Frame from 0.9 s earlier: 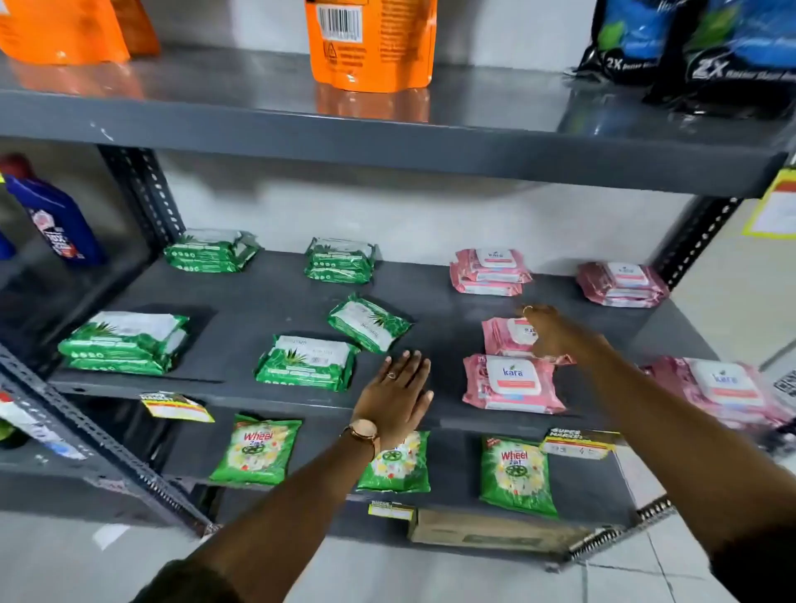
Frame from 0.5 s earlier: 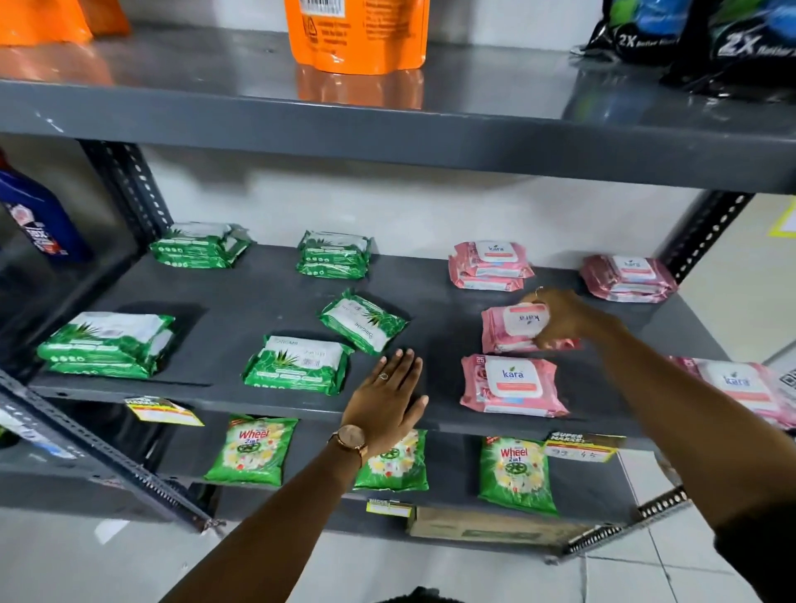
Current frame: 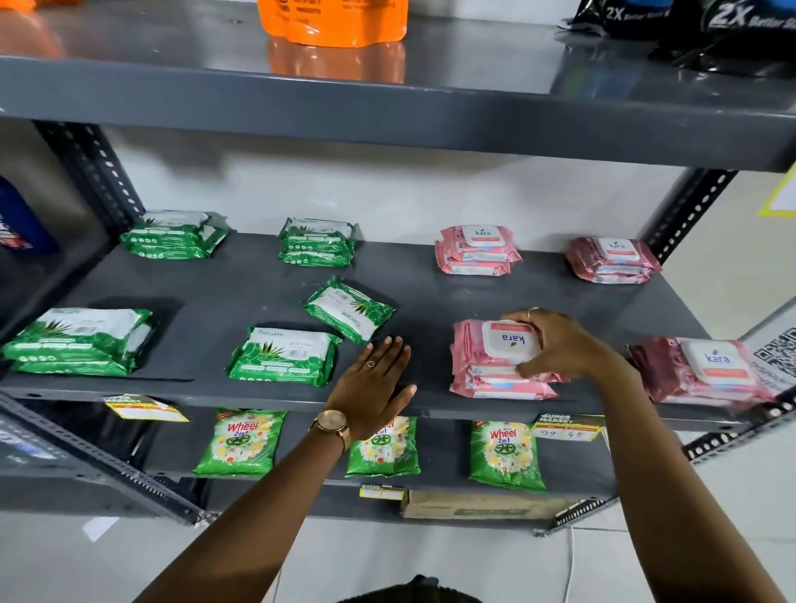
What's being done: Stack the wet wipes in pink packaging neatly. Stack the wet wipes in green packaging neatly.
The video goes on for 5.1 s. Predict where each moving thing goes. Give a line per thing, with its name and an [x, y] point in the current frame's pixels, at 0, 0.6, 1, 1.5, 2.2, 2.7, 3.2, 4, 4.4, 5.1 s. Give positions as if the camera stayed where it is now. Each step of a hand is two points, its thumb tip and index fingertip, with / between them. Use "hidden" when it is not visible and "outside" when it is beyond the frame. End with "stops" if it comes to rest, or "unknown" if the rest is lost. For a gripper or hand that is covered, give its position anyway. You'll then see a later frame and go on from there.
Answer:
green wet wipes pack: [350, 311] [350, 311] [350, 311] [350, 311] [350, 311] [342, 310] [262, 319] [280, 339] [273, 346] [274, 341]
left hand: [413, 385]/[406, 343] [411, 385]/[405, 346] [411, 385]/[405, 347] [411, 386]/[404, 346] [384, 384]/[385, 341] [212, 349]/[216, 328] [213, 350]/[219, 322] stops
right hand: [520, 382]/[506, 325] [506, 318]/[539, 322] [515, 365]/[486, 316] [516, 366]/[495, 322] [459, 334]/[461, 299] [331, 339]/[357, 314] [261, 349]/[273, 295] [293, 317]/[296, 285] [287, 364]/[278, 320] [260, 373]/[288, 328]

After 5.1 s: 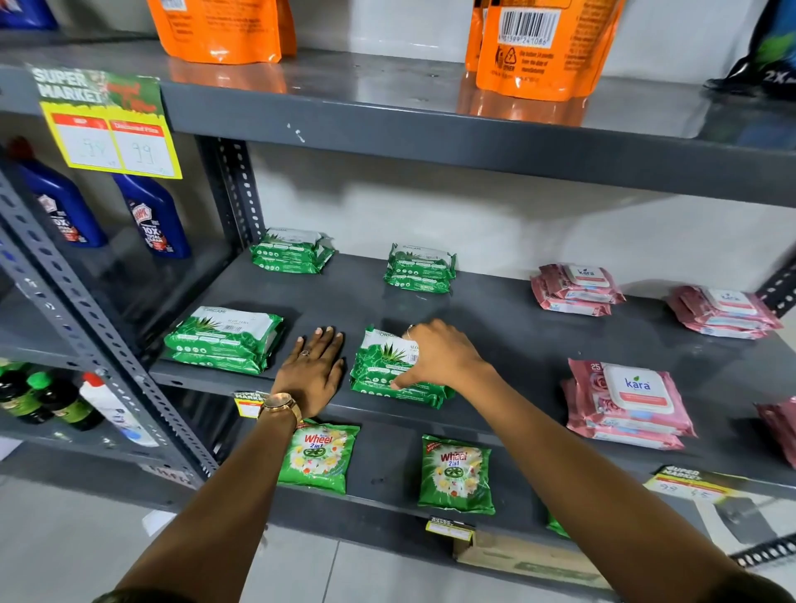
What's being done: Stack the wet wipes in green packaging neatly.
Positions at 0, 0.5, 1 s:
left hand: [340, 360]/[337, 330] [342, 355]/[335, 332] [446, 350]/[422, 315]
right hand: [391, 387]/[412, 346] [393, 389]/[415, 326] [592, 363]/[615, 339]

